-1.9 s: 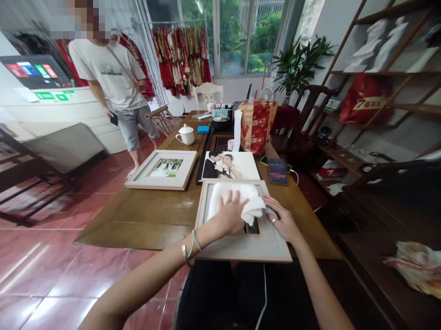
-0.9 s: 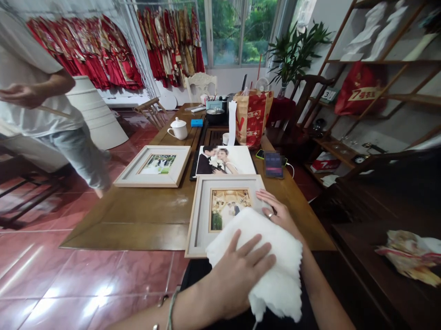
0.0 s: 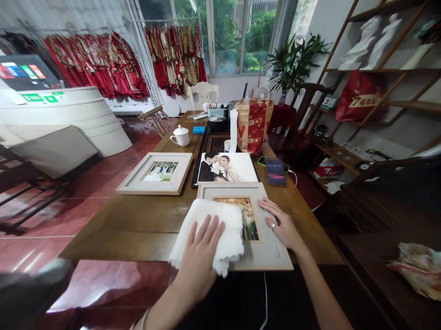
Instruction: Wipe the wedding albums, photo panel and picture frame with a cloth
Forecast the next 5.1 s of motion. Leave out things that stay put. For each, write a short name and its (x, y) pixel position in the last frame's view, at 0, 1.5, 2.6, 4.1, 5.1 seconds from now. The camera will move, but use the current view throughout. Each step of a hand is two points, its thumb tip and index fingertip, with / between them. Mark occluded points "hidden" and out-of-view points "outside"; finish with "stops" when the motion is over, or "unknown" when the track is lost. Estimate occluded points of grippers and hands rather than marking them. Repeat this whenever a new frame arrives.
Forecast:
white cloth: (208, 235) (226, 218) (207, 193) (219, 259) (211, 237)
left hand: (204, 268)/(224, 226) (227, 244)/(241, 214) (211, 208)/(218, 186) (206, 286)/(239, 252) (204, 268)/(233, 233)

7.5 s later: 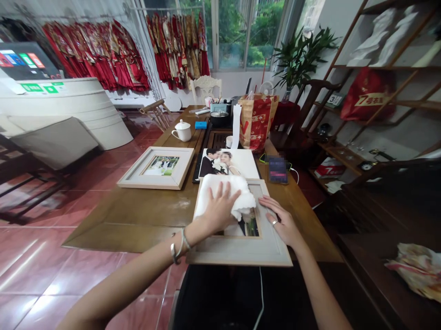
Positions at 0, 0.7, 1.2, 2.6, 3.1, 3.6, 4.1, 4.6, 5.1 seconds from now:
white cloth: (225, 196) (223, 191) (250, 259) (214, 219) (233, 222) (232, 202) (248, 194) (212, 201) (211, 210)
left hand: (227, 217)/(239, 192) (225, 210)/(242, 193) (251, 291)/(277, 254) (214, 244)/(228, 210) (237, 250)/(249, 217) (237, 222)/(246, 198) (251, 207)/(259, 190) (210, 219)/(226, 200) (213, 231)/(224, 204)

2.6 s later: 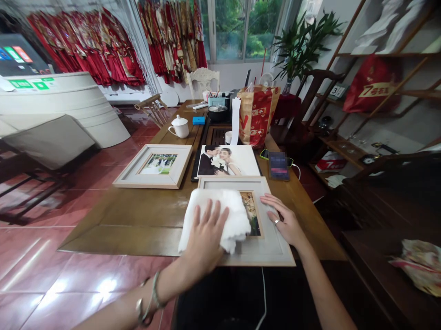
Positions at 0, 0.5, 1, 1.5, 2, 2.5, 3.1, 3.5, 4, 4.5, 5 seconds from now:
white cloth: (214, 218) (234, 221) (232, 200) (249, 192) (211, 199) (211, 209) (209, 250) (212, 200) (249, 263) (207, 256) (214, 196)
left hand: (215, 244)/(228, 209) (239, 249)/(251, 216) (238, 220)/(247, 195) (252, 205)/(260, 188) (210, 218)/(226, 198) (214, 230)/(224, 203) (210, 276)/(225, 236) (213, 217)/(224, 191) (247, 298)/(268, 253) (216, 291)/(223, 249) (217, 213)/(226, 187)

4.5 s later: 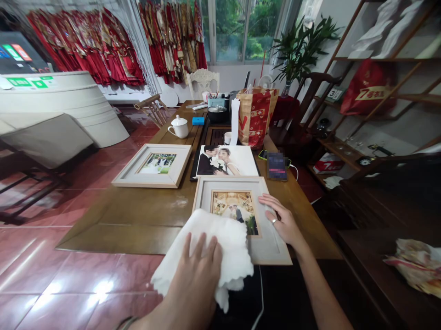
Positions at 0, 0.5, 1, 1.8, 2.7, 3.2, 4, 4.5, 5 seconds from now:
white cloth: (205, 255) (212, 196) (222, 254) (254, 263) (249, 192) (204, 195) (212, 188) (213, 244) (209, 192)
left hand: (213, 289)/(221, 248) (215, 212)/(224, 187) (217, 290)/(241, 240) (254, 298)/(277, 259) (253, 203)/(265, 186) (209, 209)/(224, 189) (215, 205)/(225, 181) (215, 272)/(226, 231) (209, 210)/(223, 185)

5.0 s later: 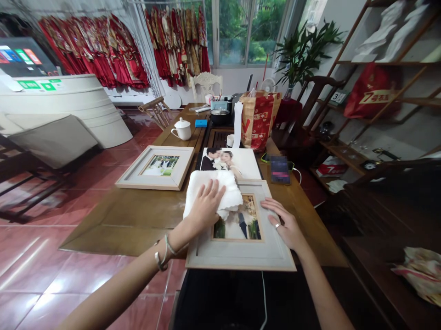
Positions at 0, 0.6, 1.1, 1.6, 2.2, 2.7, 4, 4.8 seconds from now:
white cloth: (212, 194) (209, 226) (210, 210) (218, 228) (222, 250) (237, 224) (248, 193) (215, 240)
left hand: (211, 212)/(225, 188) (203, 251)/(224, 217) (210, 232)/(223, 206) (215, 255)/(234, 221) (222, 273)/(238, 241) (247, 255)/(253, 217) (244, 207)/(262, 196) (222, 260)/(237, 237)

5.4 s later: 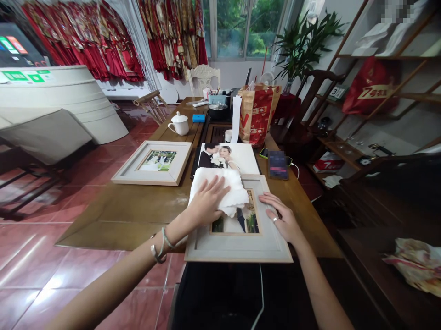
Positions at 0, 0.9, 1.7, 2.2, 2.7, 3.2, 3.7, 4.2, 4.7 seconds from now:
white cloth: (217, 191) (215, 206) (216, 192) (223, 245) (223, 192) (231, 232) (227, 190) (254, 241) (261, 250)
left hand: (215, 207)/(230, 187) (215, 226)/(228, 201) (214, 208)/(227, 188) (209, 272)/(236, 234) (223, 209)/(234, 188) (227, 249)/(240, 223) (223, 206)/(240, 189) (242, 263)/(273, 243) (276, 280)/(289, 251)

